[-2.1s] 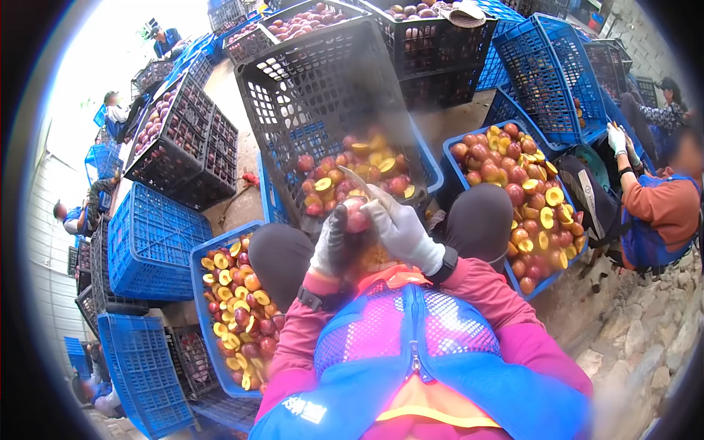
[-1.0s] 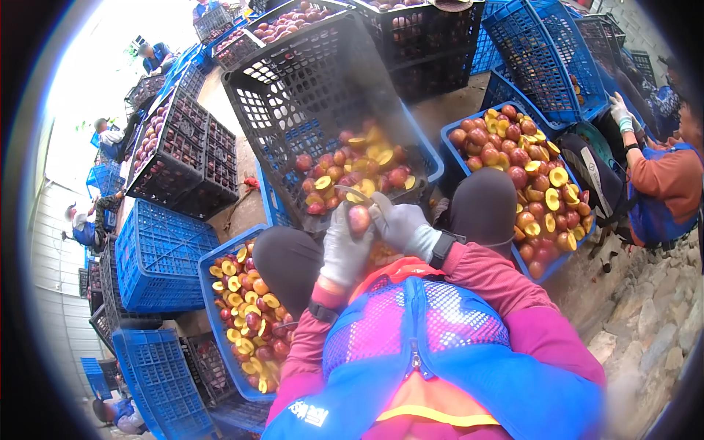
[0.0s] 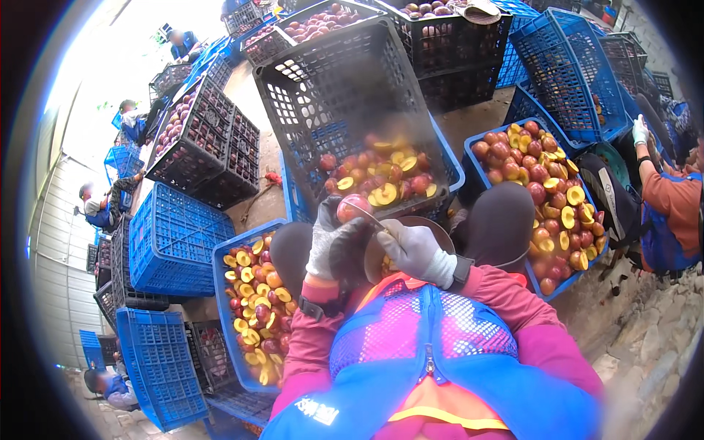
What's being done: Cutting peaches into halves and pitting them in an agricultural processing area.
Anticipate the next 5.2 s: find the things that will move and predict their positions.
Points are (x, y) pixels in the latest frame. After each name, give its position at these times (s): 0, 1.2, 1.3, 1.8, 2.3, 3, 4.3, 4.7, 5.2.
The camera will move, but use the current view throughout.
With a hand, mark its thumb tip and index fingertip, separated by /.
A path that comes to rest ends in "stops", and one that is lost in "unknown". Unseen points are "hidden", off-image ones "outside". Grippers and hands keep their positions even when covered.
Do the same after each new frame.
red-handled curved knife: (376, 221) (378, 226) (377, 228) (371, 238) (370, 221) (363, 251) (361, 265) (361, 230) (354, 270)
red peach: (353, 210) (354, 211) (355, 208) (329, 220) (357, 231) (364, 240) (361, 252) (364, 241) (355, 257)
left hand: (360, 223)/(348, 199) (349, 207)/(344, 201) (343, 203)/(348, 200) (306, 224)/(338, 225) (352, 224)/(357, 215) (361, 240)/(370, 240) (376, 273)/(378, 258) (364, 231)/(376, 238) (365, 270)/(368, 259)
right hand: (380, 238)/(385, 235) (372, 237)/(380, 234) (375, 237)/(382, 234) (382, 249)/(377, 227) (365, 232)/(366, 224) (354, 250)/(365, 237) (352, 259)/(369, 250) (353, 247)/(368, 234) (343, 263)/(359, 255)

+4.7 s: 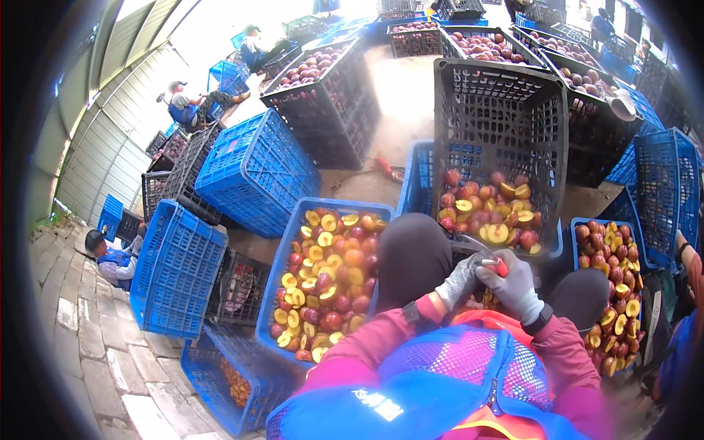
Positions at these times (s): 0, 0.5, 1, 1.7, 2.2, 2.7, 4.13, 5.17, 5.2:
red-handled curved knife: (492, 258) (470, 291) (479, 295) (526, 274) (498, 251) (470, 288) hidden (539, 227) (538, 231)
red peach: (487, 269) (473, 280) (477, 284) (482, 232) (488, 236) hidden hidden hidden hidden
left hand: (492, 260)/(495, 271) (474, 295)/(478, 286) (482, 288)/(488, 293) (483, 213)/(493, 219) (486, 227)/(495, 233) (328, 252)/(324, 247) (570, 313)/(575, 298) (497, 184)/(492, 170) (498, 184)/(495, 169)
right hand: (479, 270)/(493, 264) (463, 280)/(482, 280) (472, 291)/(481, 276) (533, 246)/(512, 260) (502, 256)/(518, 231) (492, 286)/(496, 267) (499, 278)/(504, 275) (543, 237)/(541, 233) (540, 238)/(538, 234)

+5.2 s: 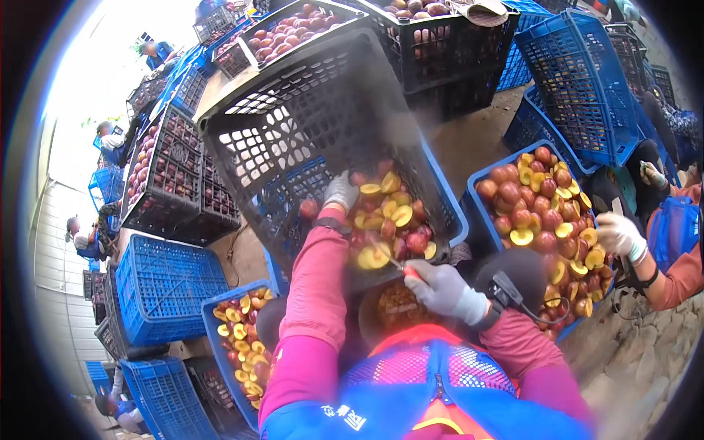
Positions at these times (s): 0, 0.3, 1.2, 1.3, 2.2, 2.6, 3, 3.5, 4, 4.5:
red-handled curved knife: (403, 267) (406, 255) (425, 311) (409, 326) (393, 313) (374, 331) (382, 340) (376, 331) (371, 333) (415, 340)
red peach: hidden hidden (394, 332) (391, 339) (384, 332) (338, 352) (349, 337) (353, 327) (343, 322) (333, 329)
left hand: (356, 188)/(346, 172) (355, 185)/(344, 168) (399, 352)/(398, 302) (398, 359)/(400, 316) (403, 350)/(394, 317) (343, 365)/(343, 327) (331, 346)/(351, 321) (356, 332)/(355, 314) (325, 323)/(343, 313) (310, 323)/(340, 325)
right hand: (408, 279)/(406, 268) (409, 264)/(411, 251) (424, 326)/(407, 317) (418, 341)/(403, 329) (399, 329)/(401, 305) (387, 353)/(382, 329) (384, 355)/(386, 342) (375, 345)/(386, 339) (374, 345)/(385, 338) (400, 348)/(406, 324)

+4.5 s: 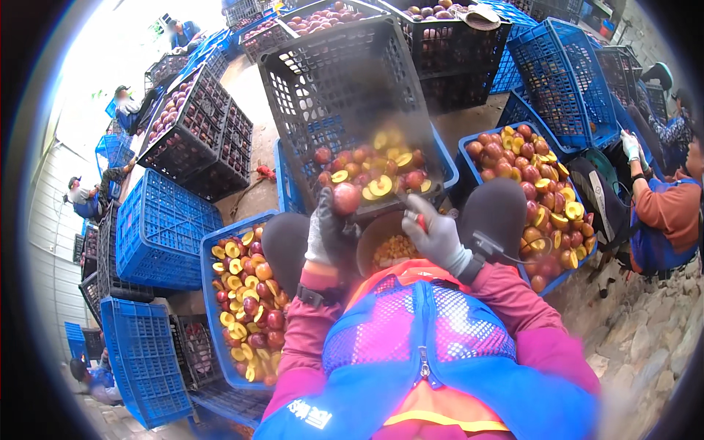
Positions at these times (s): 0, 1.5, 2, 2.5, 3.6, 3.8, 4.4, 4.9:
red-handled curved knife: (415, 214) (420, 194) (444, 155) (418, 163) (408, 149) (409, 160) (399, 180) (416, 173)
red peach: (345, 198) (342, 188) (239, 245) hidden hidden hidden hidden hidden
red-yellow peach: hidden hidden hidden hidden (379, 163) (386, 184) (386, 195) (344, 173)
left hand: (328, 188)/(352, 196) (353, 185)/(352, 180) (253, 246)/(240, 244) (354, 154)/(350, 148) (361, 159)/(379, 154) (369, 175)/(388, 171) (393, 195)/(392, 183) (356, 184)/(344, 158)
right hand: (401, 220)/(407, 200) (407, 175)/(403, 191) (435, 156)/(431, 168) (423, 177)/(423, 171) (407, 163)/(397, 146) (410, 178)/(402, 163) (400, 192)/(401, 182) (415, 189)/(414, 171)

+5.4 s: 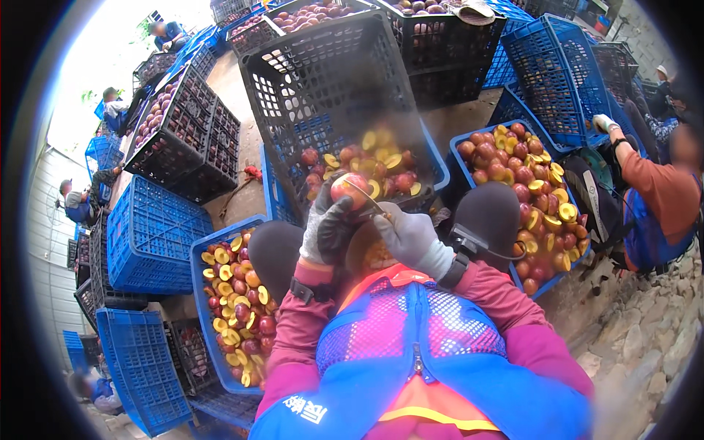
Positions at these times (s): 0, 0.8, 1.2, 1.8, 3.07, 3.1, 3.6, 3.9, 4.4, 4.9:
red-handled curved knife: (381, 209) (376, 215) (387, 222) (410, 196) hidden hidden (437, 139) (412, 150) (417, 141) (401, 148)
red-yellow peach: (351, 191) (353, 197) (337, 196) (390, 219) (275, 229) (260, 237) hidden hidden hidden hidden
red peach: hidden hidden hidden hidden hidden hidden hidden hidden (360, 128) (365, 172)
left hand: (348, 198)/(350, 176) (354, 199)/(351, 191) (317, 184)/(346, 193) (385, 213)/(385, 206) (280, 232)/(271, 219) (262, 233)/(252, 222) (341, 129)/(333, 119) (360, 149)/(352, 141) (360, 120)/(360, 124) (346, 170)/(369, 164)
right hand: (377, 222)/(379, 206) (374, 225)/(383, 217) (392, 230)/(394, 200) (390, 202)/(382, 208) (385, 157)/(398, 173) (386, 155)/(401, 169) (434, 127)/(420, 129) (414, 155)/(403, 158) (420, 148)/(412, 146) (399, 166)/(390, 150)

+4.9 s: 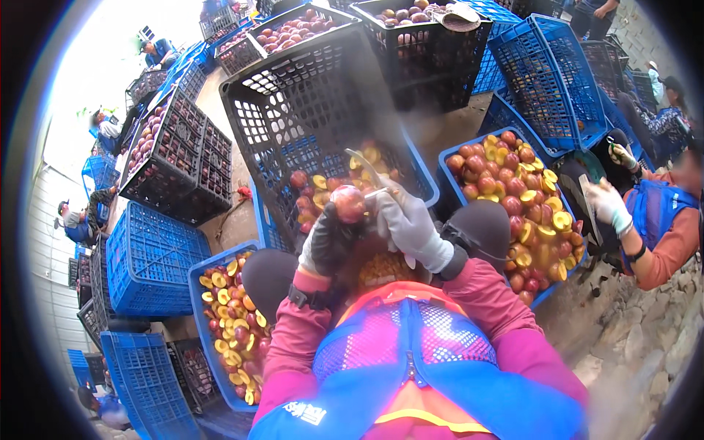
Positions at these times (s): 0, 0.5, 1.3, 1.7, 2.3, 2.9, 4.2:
red-handled curved knife: (382, 179) (372, 220) (394, 212) (354, 248) (351, 253) (363, 253) (378, 221)
red peach: (348, 203) (354, 244) (308, 234) (320, 235) (323, 230) (323, 229) (348, 254)
left hand: (328, 203)/(352, 194) (347, 246)/(359, 229) (322, 242)/(304, 217) (326, 247)/(317, 220) (307, 226)/(324, 220) (299, 226)/(326, 233) (355, 254)/(363, 259)
right hand: (379, 200)/(371, 182) (371, 234)/(369, 221) (396, 224)/(397, 206) (354, 263)/(355, 248) (350, 264)/(360, 259) (367, 261)/(368, 241) (359, 231)/(363, 236)

